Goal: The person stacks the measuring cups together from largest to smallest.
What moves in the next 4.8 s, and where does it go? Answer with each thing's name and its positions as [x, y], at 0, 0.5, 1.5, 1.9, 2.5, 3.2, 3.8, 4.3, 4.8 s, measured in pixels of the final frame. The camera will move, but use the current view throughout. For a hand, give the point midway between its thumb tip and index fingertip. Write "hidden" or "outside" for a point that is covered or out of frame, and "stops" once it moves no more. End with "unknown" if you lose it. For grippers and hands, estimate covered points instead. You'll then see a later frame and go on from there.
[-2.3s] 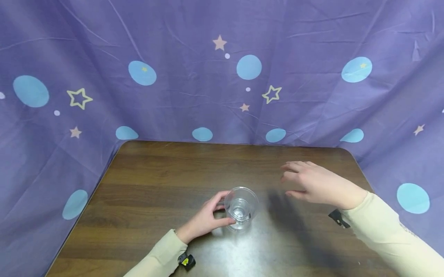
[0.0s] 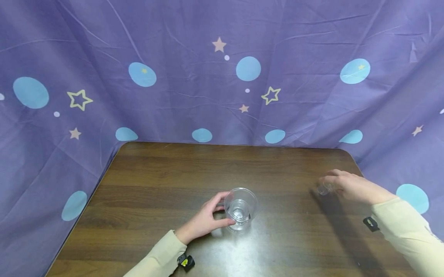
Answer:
small clear measuring cup: [325, 188] [325, 188] [325, 188] [325, 188] [326, 187] [328, 190] [327, 193] [324, 195] [319, 196]
right hand: [323, 185] [323, 185] [324, 186] [325, 185] [325, 188] [327, 190] [327, 195] [323, 198] [316, 197]

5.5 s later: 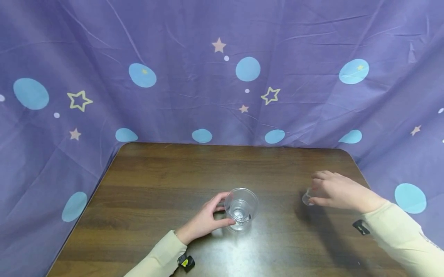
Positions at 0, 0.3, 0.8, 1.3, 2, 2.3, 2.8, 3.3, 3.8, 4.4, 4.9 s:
small clear measuring cup: [310, 196] [305, 196] [298, 196] [287, 195] [274, 191] [269, 191] [261, 191] [252, 195] [246, 199] [242, 204] [240, 207]
right hand: [306, 197] [302, 197] [295, 197] [286, 194] [271, 190] [267, 190] [258, 190] [248, 194] [242, 200] [239, 202] [237, 205]

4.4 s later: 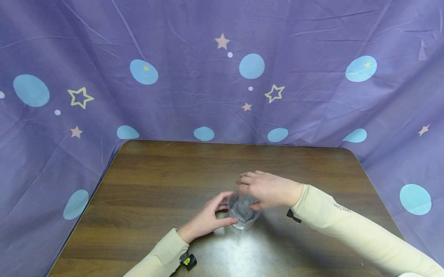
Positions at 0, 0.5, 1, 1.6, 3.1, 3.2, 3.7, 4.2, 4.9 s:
right hand: [242, 202] [239, 204] [239, 206] [237, 206] [254, 192] [257, 191] [269, 191] [272, 195] [269, 195]

